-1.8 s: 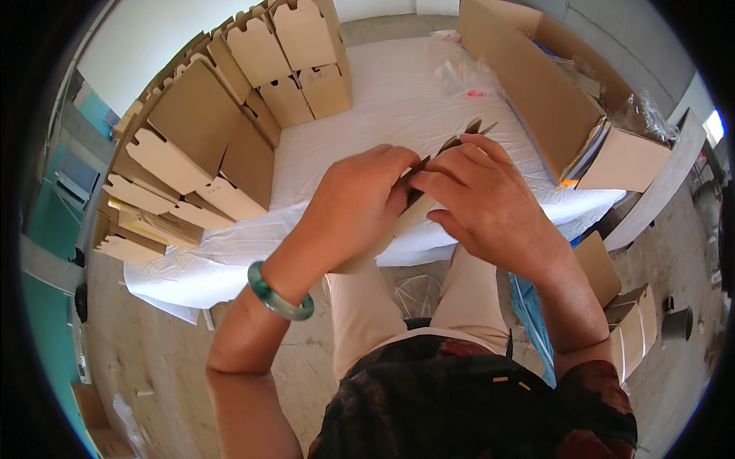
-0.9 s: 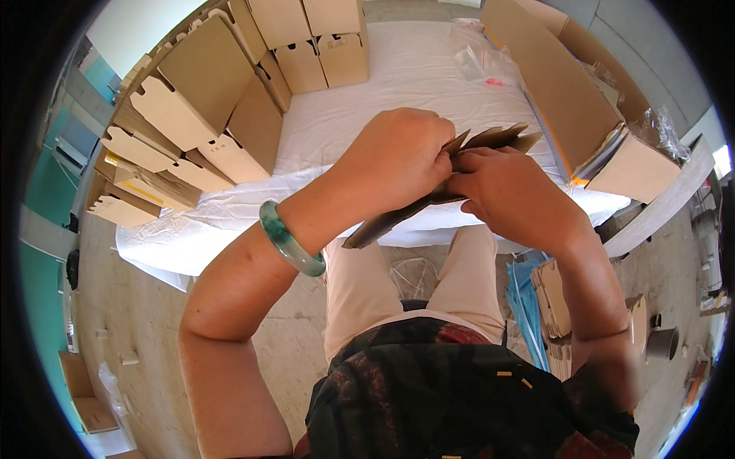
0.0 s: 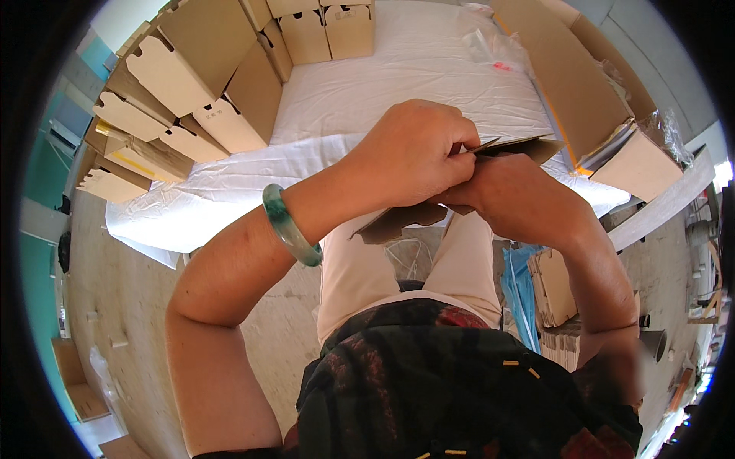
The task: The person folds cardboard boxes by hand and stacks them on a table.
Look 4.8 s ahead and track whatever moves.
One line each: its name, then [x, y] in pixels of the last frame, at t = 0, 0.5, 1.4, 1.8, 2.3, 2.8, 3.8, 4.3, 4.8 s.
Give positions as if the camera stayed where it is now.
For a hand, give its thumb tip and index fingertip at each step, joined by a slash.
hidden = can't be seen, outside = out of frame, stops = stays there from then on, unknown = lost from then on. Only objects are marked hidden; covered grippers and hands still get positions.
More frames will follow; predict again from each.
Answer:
brown cardboard box with tabbed flaps: [452, 193] [446, 188] [454, 200] [460, 183] [444, 152] [446, 119] [428, 137] [440, 129] [432, 123]
left hand: [466, 159]/[467, 148] [456, 146]/[451, 139] [469, 162]/[465, 154] [452, 119]/[444, 112] [401, 94]/[390, 88] [391, 89]/[396, 77] [393, 187]/[362, 161] [378, 182]/[364, 159] [365, 172]/[354, 154]
right hand: [479, 196]/[446, 202] [472, 200]/[435, 199] [462, 247]/[429, 212] [465, 251]/[445, 240] [486, 243]/[476, 221] [491, 202]/[514, 173] [479, 239]/[520, 122] [483, 203]/[536, 99] [486, 193]/[507, 113]

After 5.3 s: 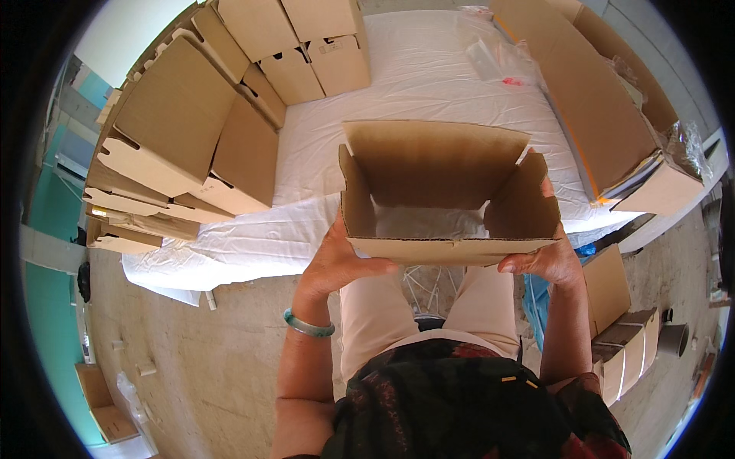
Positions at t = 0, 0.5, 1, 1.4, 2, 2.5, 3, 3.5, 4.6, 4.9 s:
brown cardboard box with tabbed flaps: [443, 195] [443, 212] [445, 180] [446, 179] [449, 185] [413, 146] [412, 148] [405, 156] [418, 151] [421, 153]
left hand: [394, 271]/[363, 196] [391, 284]/[373, 226] [394, 254]/[369, 176] [403, 254]/[375, 182] [404, 258]/[380, 193] [387, 231]/[359, 171] [391, 229]/[354, 163] [395, 228]/[352, 158] [395, 214]/[400, 188] [398, 193]/[401, 173]
right hand: [499, 272]/[526, 170] [499, 253]/[501, 205] [485, 243]/[491, 194] [481, 239]/[490, 190] [500, 238]/[512, 161] [558, 190]/[558, 151] [411, 153]/[436, 151] [410, 155]/[404, 143] [446, 187]/[436, 171] [463, 193]/[456, 176]

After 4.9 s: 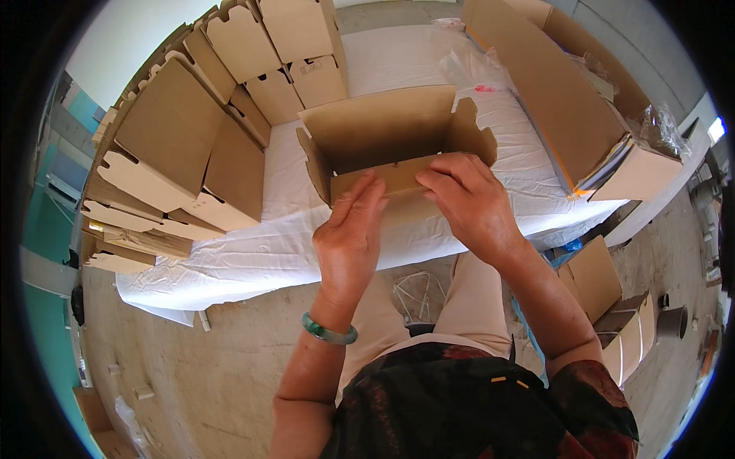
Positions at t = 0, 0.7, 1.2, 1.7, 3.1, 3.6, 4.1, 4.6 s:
left hand: [377, 200]/[378, 181] [392, 194]/[399, 177] [352, 205]/[358, 186] [358, 213]/[363, 193] [314, 115]/[315, 100] [338, 132]/[339, 121] [340, 129]/[331, 123] [337, 128]/[331, 124]
right hand: [438, 195]/[429, 180] [430, 199]/[422, 190] [460, 191]/[450, 178] [473, 171]/[461, 158] [384, 138]/[379, 117] [391, 135]/[388, 115] [367, 120]/[370, 120] [415, 109]/[412, 107]

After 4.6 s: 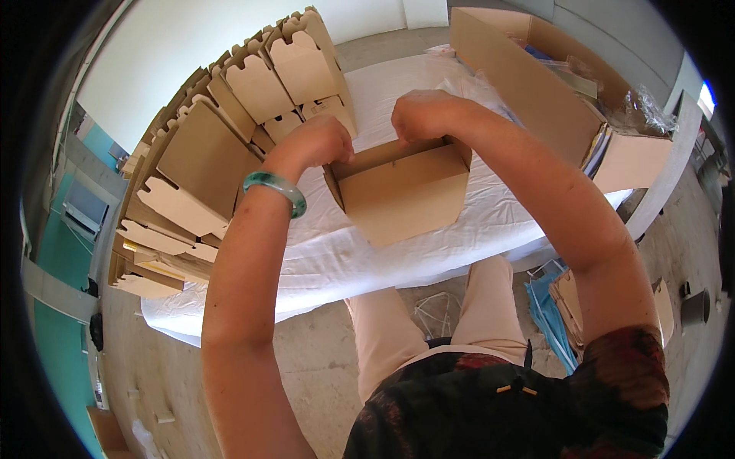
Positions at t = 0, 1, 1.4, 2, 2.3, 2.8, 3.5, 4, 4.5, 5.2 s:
left hand: [346, 160]/[341, 157] [340, 141]/[335, 124] [422, 192]/[412, 166] [402, 173]/[406, 162] [400, 172]/[407, 149] [407, 155]/[406, 140] [419, 144]/[416, 140] [416, 137]/[415, 134] [416, 160]/[425, 139] [321, 194]/[315, 175]
right hand: [412, 137]/[409, 136] [461, 129]/[448, 117] [458, 162]/[444, 110] [462, 169]/[432, 129] [459, 172]/[438, 127] [462, 174]/[435, 141] [465, 175]/[436, 142] [453, 177]/[430, 150] [455, 169]/[455, 146] [411, 163]/[400, 148]

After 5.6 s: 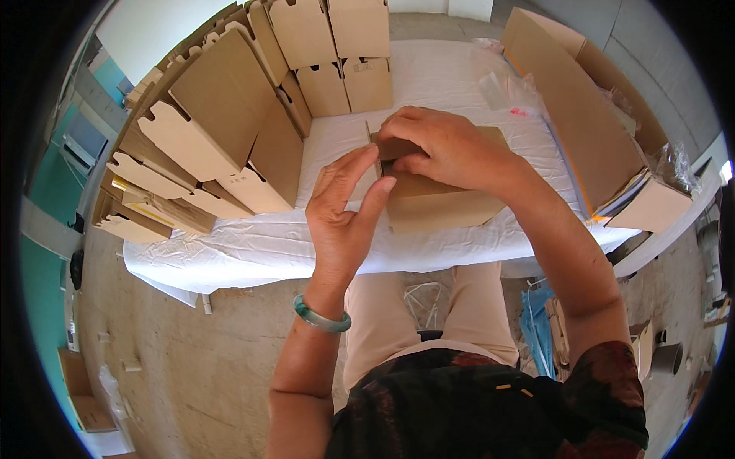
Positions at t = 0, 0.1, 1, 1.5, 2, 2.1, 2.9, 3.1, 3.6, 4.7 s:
left hand: [388, 182]/[378, 152] [388, 180]/[384, 153] [389, 182]/[390, 166] [389, 181]/[391, 166] [392, 185]/[396, 168] [386, 184]/[395, 168] [390, 186]/[394, 170] [388, 181]/[391, 165] [370, 171]/[378, 157] [377, 195]/[381, 163]
right hand: [400, 165]/[389, 144] [400, 159]/[391, 142] [416, 156]/[414, 148] [412, 186]/[418, 182] [411, 190]/[413, 185] [406, 191]/[410, 186] [409, 189]/[416, 184] [408, 181]/[413, 169] [414, 193]/[417, 181] [410, 184]/[415, 169]

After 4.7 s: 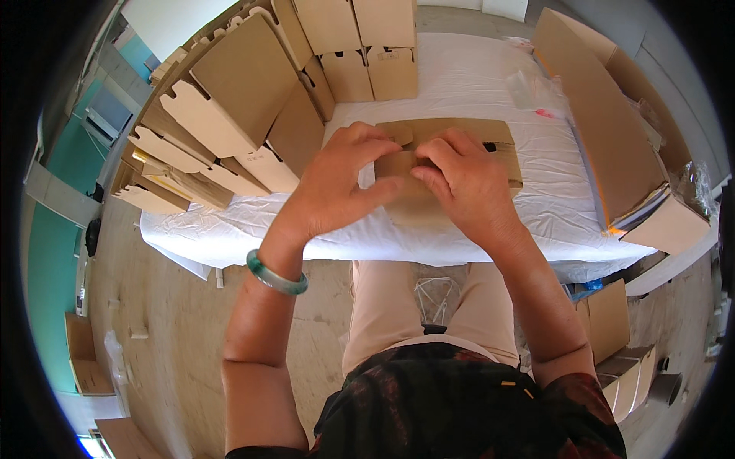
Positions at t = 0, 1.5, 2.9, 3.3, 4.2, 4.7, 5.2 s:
left hand: [388, 182]/[394, 151] [393, 157]/[378, 126] [354, 138]/[369, 122] [370, 145]/[375, 127] [370, 125]/[377, 116] [396, 122]/[397, 112] [353, 152]/[363, 135]
right hand: [422, 174]/[427, 160] [486, 191]/[485, 157] [541, 158]/[518, 134] unknown

